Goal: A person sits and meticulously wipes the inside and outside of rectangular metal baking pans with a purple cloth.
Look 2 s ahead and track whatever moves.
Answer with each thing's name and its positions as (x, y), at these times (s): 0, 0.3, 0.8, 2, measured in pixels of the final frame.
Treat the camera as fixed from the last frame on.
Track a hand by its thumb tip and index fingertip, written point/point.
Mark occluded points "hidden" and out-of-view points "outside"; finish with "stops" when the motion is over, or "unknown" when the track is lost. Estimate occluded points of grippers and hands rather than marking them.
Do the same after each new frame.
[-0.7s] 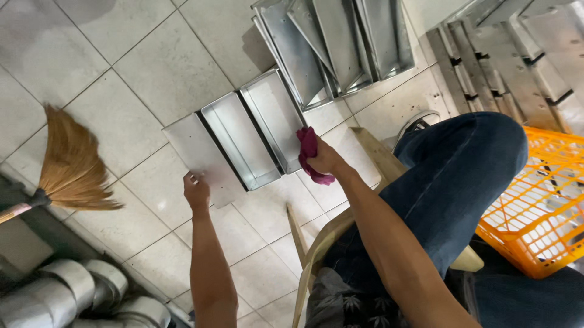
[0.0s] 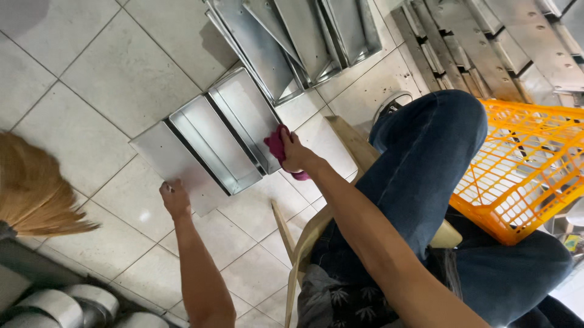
purple cloth: (282, 149) (280, 124) outside (570, 204)
left hand: (180, 176)/(166, 180) (232, 161)/(225, 145) (540, 230)/(582, 220) (297, 148)/(300, 157)
right hand: (285, 173)/(282, 134) (297, 144)/(292, 116) outside outside

